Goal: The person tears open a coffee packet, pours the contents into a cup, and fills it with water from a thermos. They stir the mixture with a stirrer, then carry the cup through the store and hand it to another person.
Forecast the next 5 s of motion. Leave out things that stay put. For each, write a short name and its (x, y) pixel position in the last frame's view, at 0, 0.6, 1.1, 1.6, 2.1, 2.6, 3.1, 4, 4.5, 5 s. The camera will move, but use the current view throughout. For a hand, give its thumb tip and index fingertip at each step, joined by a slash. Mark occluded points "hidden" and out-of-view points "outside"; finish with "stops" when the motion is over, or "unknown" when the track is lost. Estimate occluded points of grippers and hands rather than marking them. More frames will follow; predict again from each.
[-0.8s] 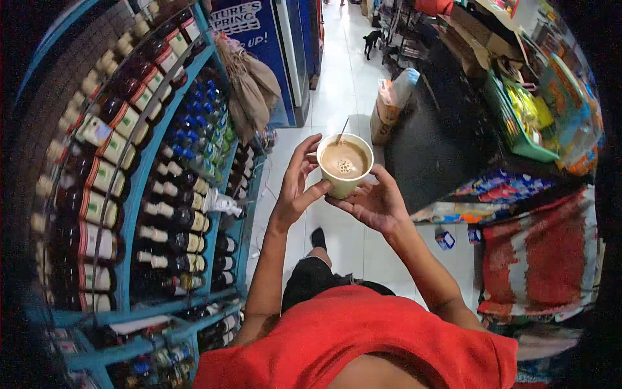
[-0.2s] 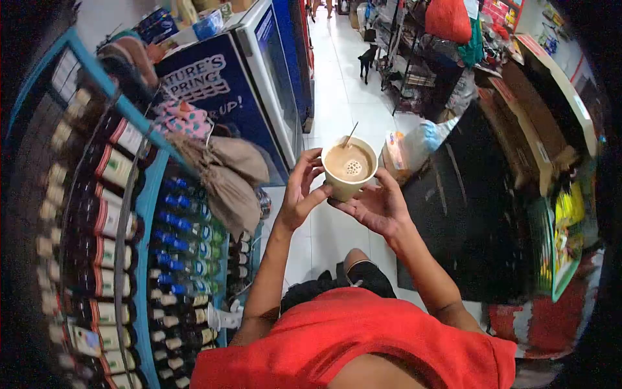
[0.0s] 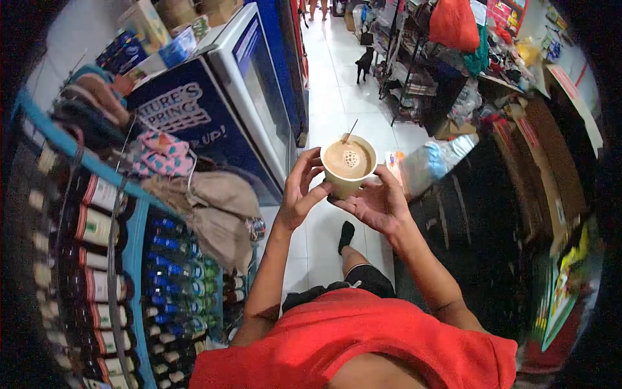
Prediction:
green paper cup with stirrer: (348, 167) (350, 17) outside outside outside outside outside outside stops
left hand: (330, 188)/(322, 147) (344, 37)/(337, 31) (336, 8)/(332, 6) outside outside outside outside outside outside outside
right hand: (375, 164)/(343, 171) (363, 35)/(347, 46) (349, 8)/(338, 14) outside outside outside outside outside stops

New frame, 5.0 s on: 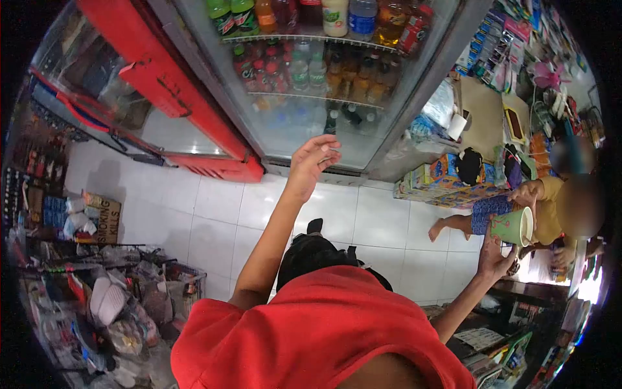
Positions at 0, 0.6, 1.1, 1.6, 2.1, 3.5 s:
green paper cup with stirrer: (512, 227) (524, 229) (553, 255) hidden hidden hidden
left hand: (326, 148)/(333, 138) (312, 168)/(319, 159) (293, 181)/(299, 170) (241, 177)/(246, 170) (173, 187)/(175, 182) (57, 195)/(58, 194)
right hand: (516, 241)/(504, 222) (524, 244)/(514, 223) (471, 210)/(456, 193) (328, 173)/(316, 168) (213, 159)/(209, 160) (67, 170)/(68, 172)

